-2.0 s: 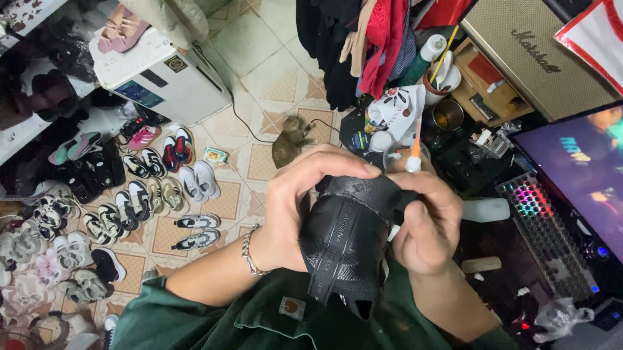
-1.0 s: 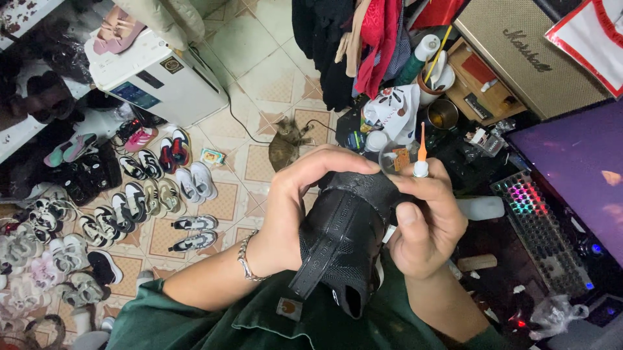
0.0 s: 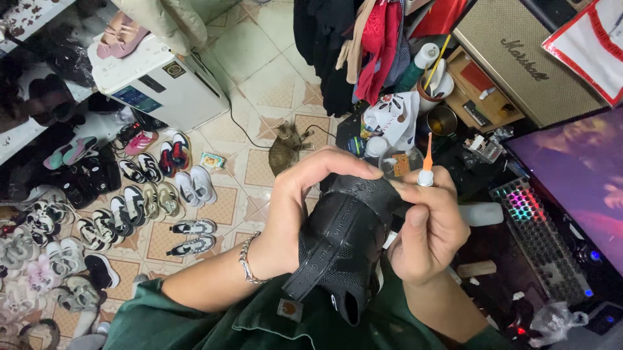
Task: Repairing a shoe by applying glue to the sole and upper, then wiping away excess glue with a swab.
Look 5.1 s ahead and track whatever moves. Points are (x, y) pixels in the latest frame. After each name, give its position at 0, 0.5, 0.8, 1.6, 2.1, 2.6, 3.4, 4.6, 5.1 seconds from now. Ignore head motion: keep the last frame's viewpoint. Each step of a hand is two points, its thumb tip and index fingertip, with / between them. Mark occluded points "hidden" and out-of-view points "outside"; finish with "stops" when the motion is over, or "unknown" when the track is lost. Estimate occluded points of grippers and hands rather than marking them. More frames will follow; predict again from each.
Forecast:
black sneaker: (343, 245) (342, 246) (341, 245) (340, 246) (337, 246) (337, 244) (344, 235) (357, 237) (351, 231)
glue tube with orange nozzle: (425, 176) (425, 178) (424, 178) (423, 181) (420, 180) (423, 173) (561, 122) (442, 167) (425, 156)
left hand: (365, 232)/(373, 180) (365, 234)/(373, 180) (362, 242)/(371, 179) (362, 238)/(371, 181) (356, 245)/(367, 184) (353, 230)/(363, 182) (337, 219)/(339, 180) (379, 237)/(388, 175) (367, 218)/(376, 151)
right hand: (418, 210)/(401, 187) (416, 215)/(401, 189) (414, 213)/(400, 190) (413, 215)/(398, 190) (413, 214)/(396, 191) (420, 202)/(395, 181) (554, 128)/(557, 130) (422, 210)/(410, 181) (400, 197)/(402, 177)

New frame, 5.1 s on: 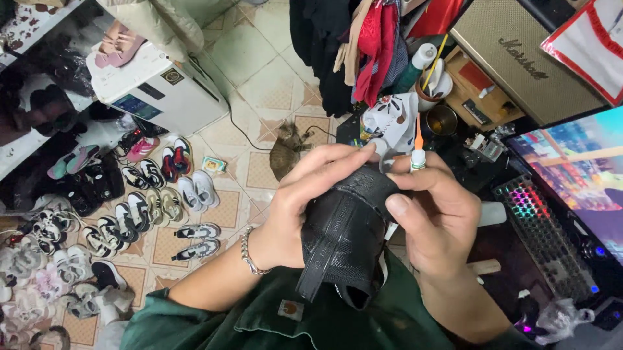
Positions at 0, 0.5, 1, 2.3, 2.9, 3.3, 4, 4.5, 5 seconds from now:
black sneaker: (346, 236) (346, 246) (347, 248) (343, 250) (337, 253) (334, 246) (340, 247) (339, 245) (330, 245)
glue tube with orange nozzle: (418, 158) (419, 165) (419, 165) (409, 165) (404, 165) (394, 160) (401, 160) (395, 158) (389, 162)
left hand: (360, 224)/(367, 156) (367, 226)/(370, 174) (369, 231)/(373, 174) (360, 240)/(371, 206) (354, 241)/(363, 210) (348, 236)/(357, 204) (353, 242)/(362, 207) (353, 235)/(359, 203) (342, 232)/(351, 204)
right hand: (394, 201)/(396, 180) (387, 211)/(397, 196) (389, 212)/(400, 198) (381, 211)/(391, 198) (384, 206)/(386, 198) (372, 207)/(378, 190) (376, 208)/(382, 193) (373, 203)/(378, 187) (373, 207)/(370, 185)

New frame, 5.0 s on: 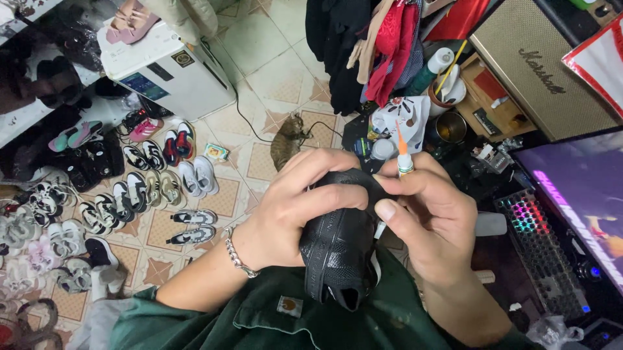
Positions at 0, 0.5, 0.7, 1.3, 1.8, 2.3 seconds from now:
black sneaker: (339, 241) (340, 237) (338, 234) (273, 250) (144, 267) (18, 259)
glue tube with orange nozzle: (405, 162) (406, 161) (402, 156) (370, 121) (251, 111) (178, 88)
left hand: (356, 229)/(365, 201) (356, 225)/(364, 196) (353, 224)/(363, 192) (252, 218)/(260, 202) (112, 246)/(123, 237) outside
right hand: (384, 206)/(384, 184) (379, 204)/(384, 179) (380, 201)/(379, 175) (366, 138)/(377, 133) (248, 123)/(250, 109) (178, 100)/(181, 93)

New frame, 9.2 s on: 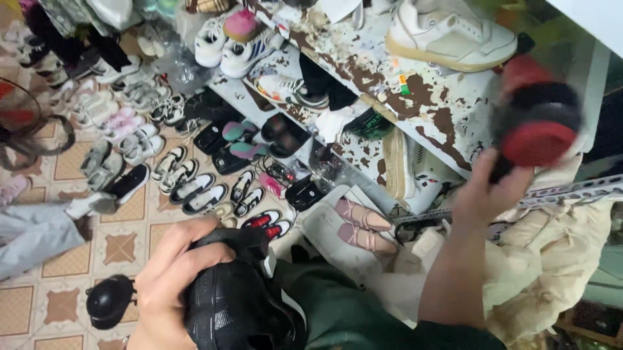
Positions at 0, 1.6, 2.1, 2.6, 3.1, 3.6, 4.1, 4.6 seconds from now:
black sneaker: (241, 297) (146, 306) (154, 316) (147, 337) (155, 343) (154, 341) outside (158, 343)
white cotton swab wad: hidden hidden (225, 203) (207, 210) (191, 264) (184, 242) (275, 87) hidden
left hand: (226, 269)/(233, 259) (137, 277)/(144, 266) (146, 300)/(167, 263) (143, 327)/(166, 279) (148, 333)/(172, 287) (153, 332)/(170, 285) (144, 336)/(163, 294) (138, 309)/(154, 282)
right hand: (498, 154)/(516, 151) (329, 57)/(318, 43) (215, 193)/(211, 182) (221, 196)/(210, 203) (200, 239)/(192, 256) (191, 228)/(186, 235) (274, 90)/(275, 85) (248, 165)/(235, 158)

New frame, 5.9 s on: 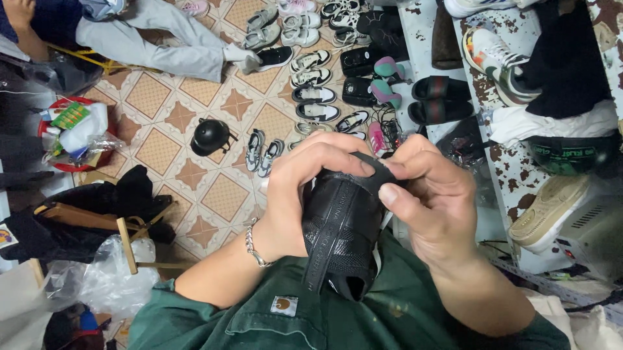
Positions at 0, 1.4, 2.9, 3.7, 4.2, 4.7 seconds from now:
black sneaker: (343, 228) (330, 230) (337, 222) (309, 227) (272, 227) (240, 221)
left hand: (369, 200)/(365, 176) (354, 213)/(355, 191) (356, 192)/(360, 183) (320, 208)/(340, 163) (272, 204)/(298, 174) (237, 195)/(265, 169)
right hand: (384, 190)/(389, 176) (384, 187)/(374, 166) (365, 214)/(385, 165) (340, 218)/(363, 181) (306, 219)/(331, 184) (277, 217)/(301, 184)

